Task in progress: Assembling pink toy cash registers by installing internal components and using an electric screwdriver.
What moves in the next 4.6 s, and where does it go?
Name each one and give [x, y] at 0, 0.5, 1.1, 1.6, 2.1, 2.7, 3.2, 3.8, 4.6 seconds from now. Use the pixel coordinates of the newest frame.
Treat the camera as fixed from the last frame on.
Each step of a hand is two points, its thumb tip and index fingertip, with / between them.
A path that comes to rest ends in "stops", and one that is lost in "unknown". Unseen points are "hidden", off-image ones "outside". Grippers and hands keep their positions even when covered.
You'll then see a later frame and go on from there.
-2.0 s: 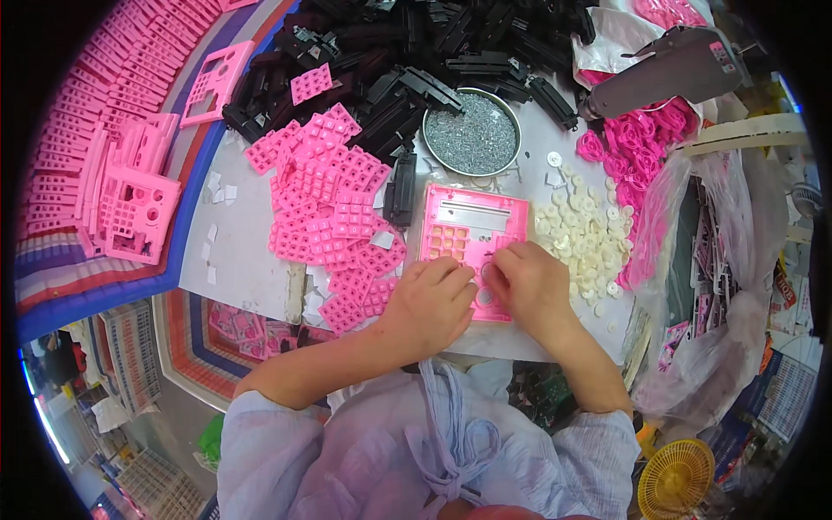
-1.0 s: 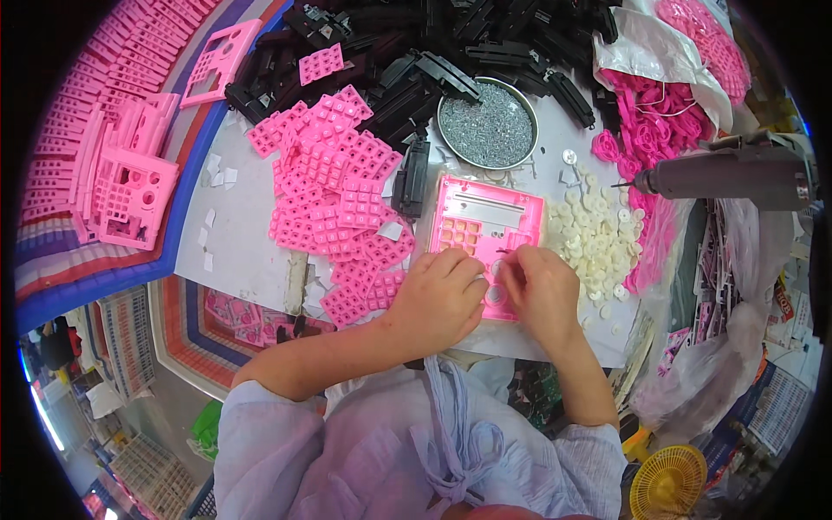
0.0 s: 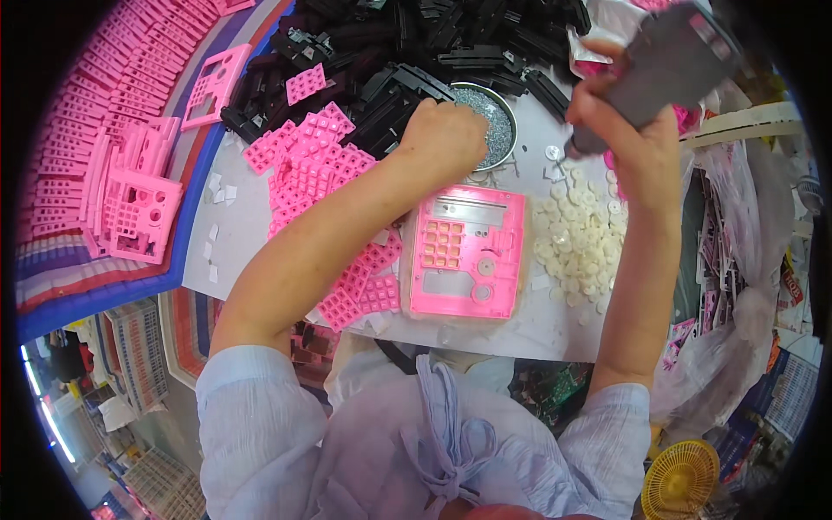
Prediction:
gray electric screwdriver: [654, 78] [663, 318] [614, 289] [572, 302] [699, 223] [618, 38] stops
pink button keypad: hidden hidden hidden hidden hidden [392, 264] [576, 363] [528, 340] [436, 294]
left hand: [479, 147]/[472, 144] [487, 299]/[492, 292] [480, 297]/[484, 273] [479, 293]/[474, 287] [383, 248]/[381, 219] [376, 283]/[380, 263] [296, 190]/[290, 162] [325, 229]/[319, 210] [422, 295]/[431, 279]
right hand: [593, 103]/[587, 57] [568, 345]/[589, 285] [527, 286]/[552, 255] [488, 282]/[502, 267] [631, 210]/[647, 167] [492, 285]/[501, 236] [577, 366]/[583, 353] [645, 422]/[658, 417] [480, 308]/[473, 282]

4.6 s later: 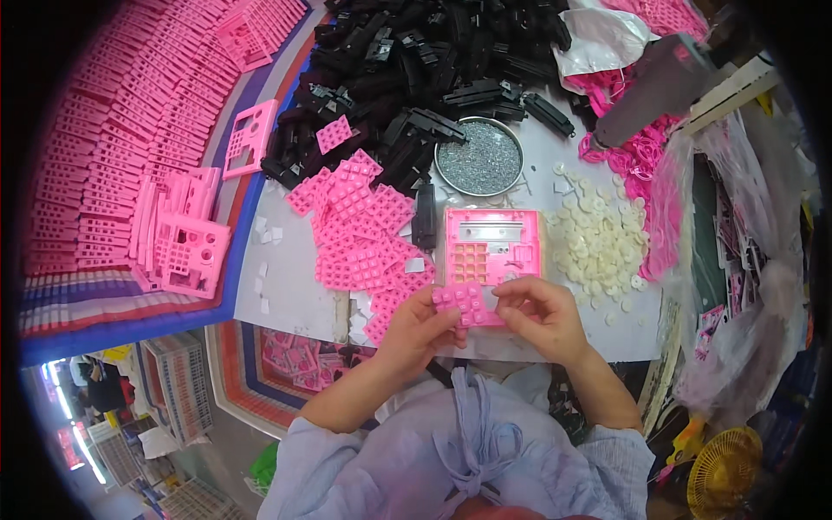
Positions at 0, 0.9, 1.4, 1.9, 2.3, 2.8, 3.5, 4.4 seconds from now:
pink button keypad: [464, 305] [470, 285] [466, 263] [468, 263] [470, 262] [468, 262] [467, 261] [480, 271]
left hand: [453, 309]/[461, 295] [431, 325]/[439, 306] [430, 320]/[436, 306] [428, 266]/[432, 252] [470, 172]/[464, 168] [482, 262]/[482, 247] [459, 323]/[468, 279] [475, 361]/[494, 349]
right hand: [506, 315]/[497, 292] [480, 280]/[481, 267] [478, 263]/[478, 236] [457, 342]/[460, 266] [500, 311]/[503, 250] [620, 187]/[652, 133] [483, 330]/[485, 270] [583, 433]/[583, 428]

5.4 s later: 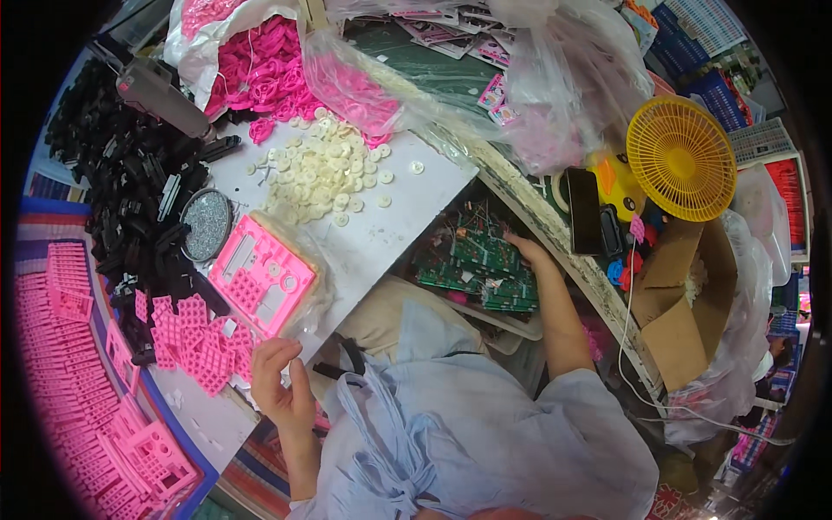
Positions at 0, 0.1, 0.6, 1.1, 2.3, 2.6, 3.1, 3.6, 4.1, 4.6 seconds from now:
stack of green circuit boards with wires: [478, 257] [485, 257] [485, 253] [484, 253] [478, 240] [474, 236] [459, 235] [484, 259] [461, 299] [294, 314]
left hand: [300, 356]/[300, 345] [299, 357]/[300, 346] [307, 354]/[307, 344] [363, 334]/[364, 328] [463, 266]/[465, 268] [430, 246]/[440, 245] [421, 246]/[430, 245] [473, 278]/[451, 266] [436, 353]/[407, 321] [278, 408]/[264, 340]
right hand: [510, 236]/[519, 232] [510, 231]/[517, 229] [512, 229]/[512, 227] [511, 223]/[513, 221] [501, 242]/[505, 228] [466, 249]/[482, 225] [511, 211]/[503, 206] [528, 256]/[502, 249] [500, 299]/[479, 280] [325, 267]/[307, 235]

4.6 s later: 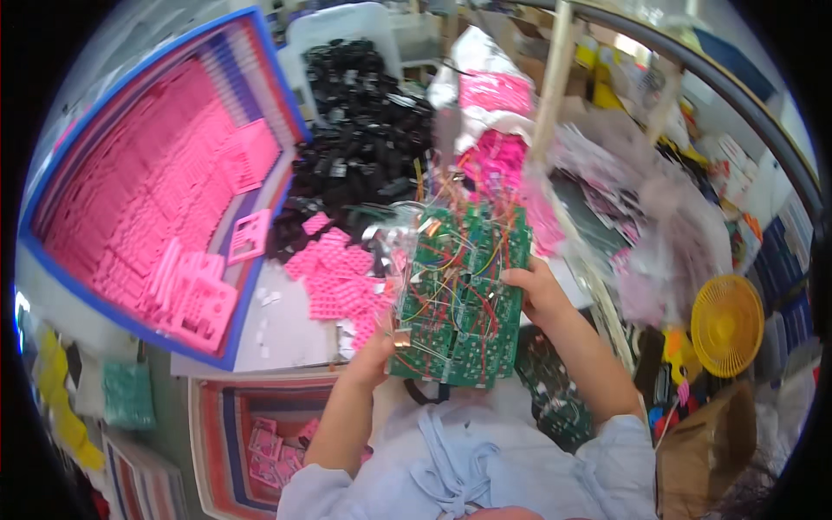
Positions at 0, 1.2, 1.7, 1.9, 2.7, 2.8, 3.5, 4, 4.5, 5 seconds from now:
stack of green circuit boards with wires: [459, 294] [327, 170] [322, 180] [329, 196] [323, 193] stops
single green and brown circuit board with wires: hidden hidden hidden hidden [318, 220] [316, 220] [293, 225] [354, 241] [373, 233] [402, 242]
left hand: [403, 337]/[408, 305] [317, 191]/[302, 183] [303, 174]/[304, 170] [311, 189]/[304, 180] [306, 221]/[292, 239] [306, 216]/[295, 234] [282, 234]/[285, 227] [353, 260]/[346, 238] [381, 254]/[372, 245] [356, 261]/[373, 267]
right hand: [501, 277]/[494, 260] [329, 160]/[339, 150] [332, 178]/[336, 171] [343, 208]/[347, 218] [344, 218]/[333, 194] [343, 221]/[330, 193] [357, 213]/[352, 208] [378, 229]/[376, 215] [390, 228]/[390, 229] [412, 228]/[407, 227]

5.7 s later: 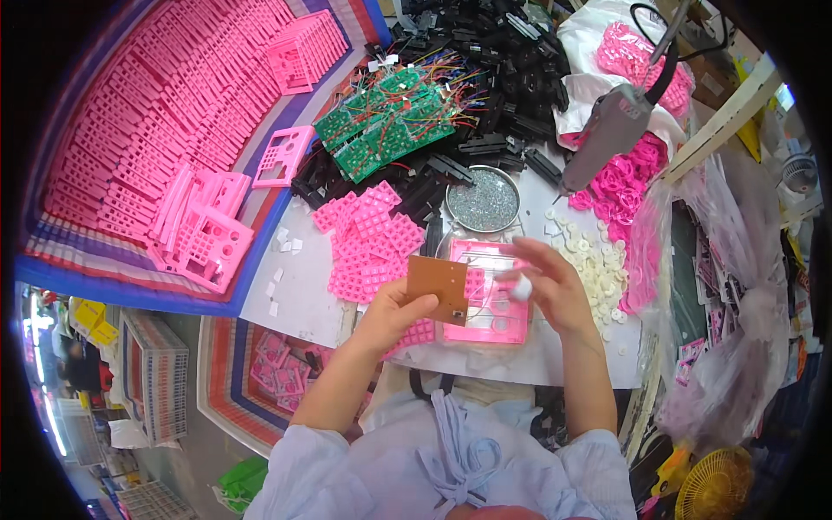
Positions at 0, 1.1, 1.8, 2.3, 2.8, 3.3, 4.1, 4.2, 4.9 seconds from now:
single green and brown circuit board with wires: [437, 290] [432, 297] [450, 380] [463, 353] [469, 344] [484, 359] [481, 288] stops
left hand: [433, 302]/[444, 286] [423, 303]/[444, 287] [452, 382]/[462, 374] [457, 364]/[471, 358] [463, 353]/[480, 354] [476, 369]/[486, 364] [463, 385]/[459, 327] [455, 387]/[454, 331] [451, 317]/[449, 293]
right hand: [523, 274]/[508, 243] [481, 302]/[466, 308] [556, 384]/[554, 379] [495, 398]/[496, 342] [532, 407]/[479, 344] [485, 363]/[458, 331] [479, 283]/[472, 269] [477, 282]/[471, 268] [474, 282]/[472, 259]

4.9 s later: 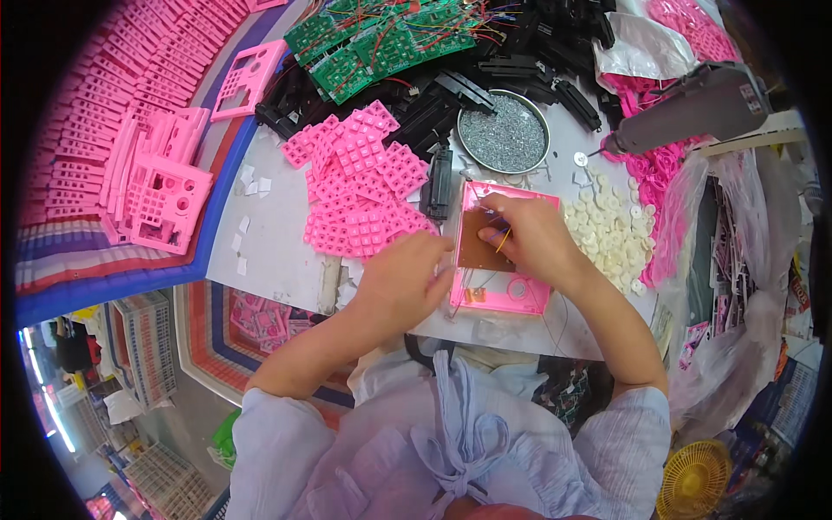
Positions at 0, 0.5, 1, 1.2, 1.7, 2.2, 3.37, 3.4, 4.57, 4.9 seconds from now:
gray electric screwdriver: [693, 110] [693, 110] [693, 110] [693, 110] [693, 110] [693, 110] [693, 110] [720, 125] [587, 254] [603, 223]
left hand: [460, 280]/[458, 249] [471, 307]/[479, 259] [504, 145]/[501, 141] [506, 141]/[503, 133] [504, 105]/[490, 97] [510, 108]/[491, 103] [480, 264]/[474, 260] [482, 266]/[476, 261] [488, 275]/[483, 268] [477, 276]/[482, 260]
right hand: [488, 235]/[487, 206] [488, 292]/[487, 251] [476, 296]/[484, 252] [477, 298]/[485, 252] [476, 303]/[486, 252] [476, 304]/[487, 253] [678, 145]/[690, 108] [669, 137]/[671, 88] [513, 264]/[530, 231] [532, 223]/[551, 199]

